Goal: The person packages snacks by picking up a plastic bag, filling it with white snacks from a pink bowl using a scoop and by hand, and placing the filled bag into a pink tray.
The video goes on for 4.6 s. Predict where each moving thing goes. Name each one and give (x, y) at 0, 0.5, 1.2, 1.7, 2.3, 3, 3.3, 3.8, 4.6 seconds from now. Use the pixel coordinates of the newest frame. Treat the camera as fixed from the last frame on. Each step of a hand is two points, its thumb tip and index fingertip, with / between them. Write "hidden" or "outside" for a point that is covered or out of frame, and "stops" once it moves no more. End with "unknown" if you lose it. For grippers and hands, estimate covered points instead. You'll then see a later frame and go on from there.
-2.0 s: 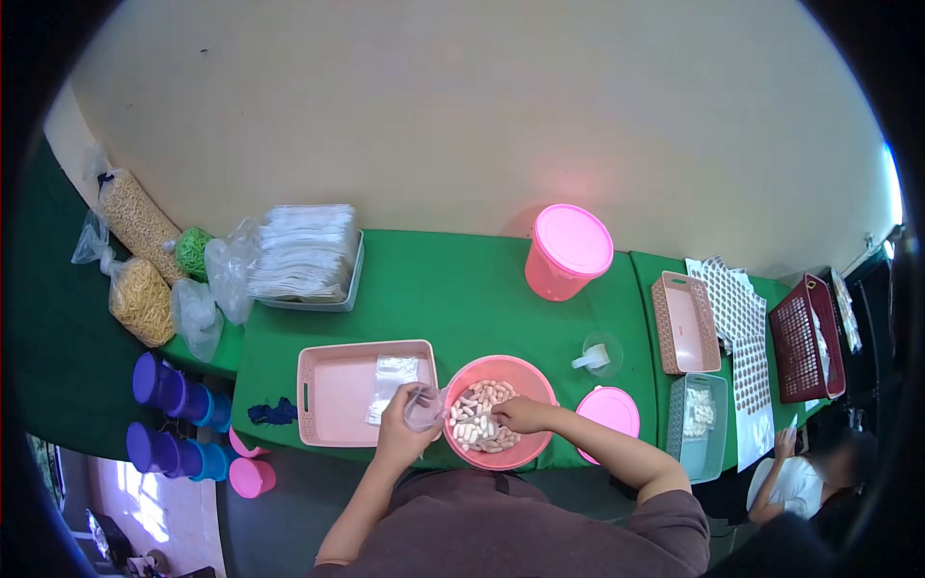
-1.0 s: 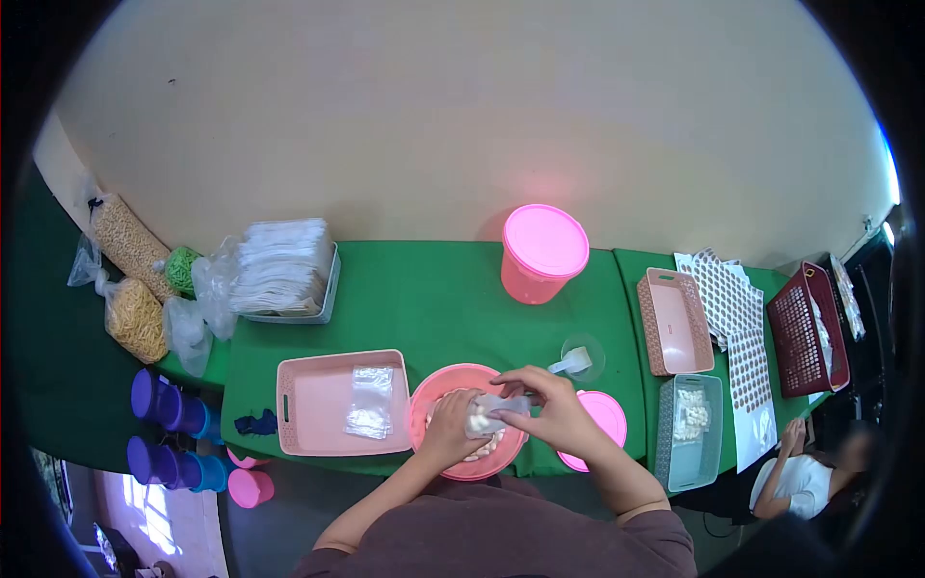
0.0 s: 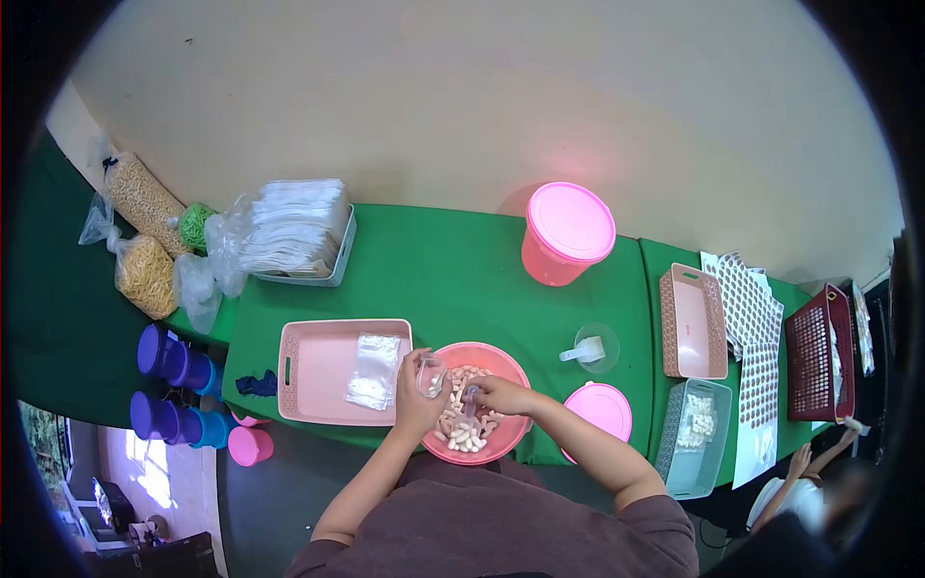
clear plastic bag: (431, 377) (430, 379) (455, 397) (449, 392) (502, 441) (489, 432) (477, 436) (497, 454) (695, 444)
clear plastic scoop: (471, 406) (483, 408) (496, 390) hidden hidden hidden hidden hidden (463, 417)
left hand: (446, 377)/(427, 353) (447, 378)/(428, 353) (471, 412)/(462, 369) (437, 374)/(421, 336) (490, 415)/(514, 413) (492, 428)/(492, 385) (477, 411)/(476, 401) (482, 413)/(489, 389) (366, 378)/(361, 372)
right hand: (468, 397)/(461, 396) (521, 372)/(509, 372) (514, 400)/(520, 378) (501, 408)/(499, 400) (516, 412)/(506, 390) (515, 413)/(516, 389) (497, 414)/(501, 396) (514, 408)/(508, 401) (694, 425)/(707, 449)

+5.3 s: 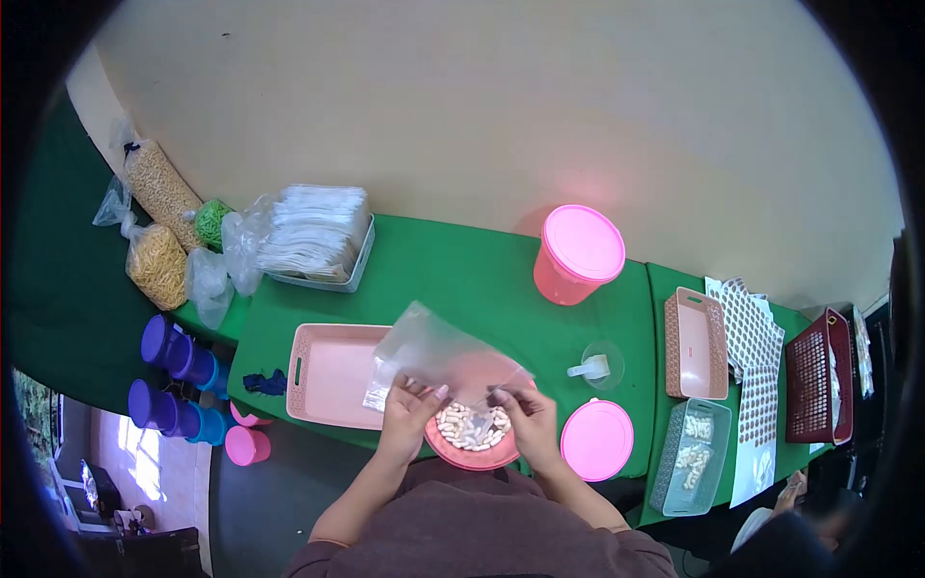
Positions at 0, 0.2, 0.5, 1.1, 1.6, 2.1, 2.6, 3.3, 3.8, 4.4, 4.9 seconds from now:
clear plastic scoop: (480, 420) (480, 420) hidden hidden hidden hidden (479, 420) hidden hidden (500, 369) (536, 341)
clear plastic bag: (448, 361) (499, 353) (491, 384) (483, 414) (459, 415) (441, 409) (399, 364) (473, 400) (443, 375) (410, 370) (474, 353)
open pink snack bucket: (476, 412) (476, 412) (476, 412) (476, 412) (476, 412) (476, 412) (476, 412) (489, 396) (493, 385) (478, 357) (478, 365)
left hand: (446, 390)/(435, 370) (405, 390)/(366, 370) (485, 419)/(483, 397) (495, 430)/(499, 394) (468, 408)/(449, 377) (424, 394)/(430, 368) (414, 366)/(392, 344) (489, 417)/(472, 382) (466, 388)/(444, 356) (435, 383)/(416, 355) (487, 375)/(472, 326)
right hand: (497, 398)/(492, 386) (519, 400)/(516, 391) (485, 423)/(497, 420) (499, 422)/(503, 412) (502, 399)/(491, 391) (501, 392)/(485, 403) (483, 397)/(477, 391) (517, 388)/(517, 381) (465, 391)/(463, 395) (525, 375)/(522, 376) (568, 346)/(567, 348)

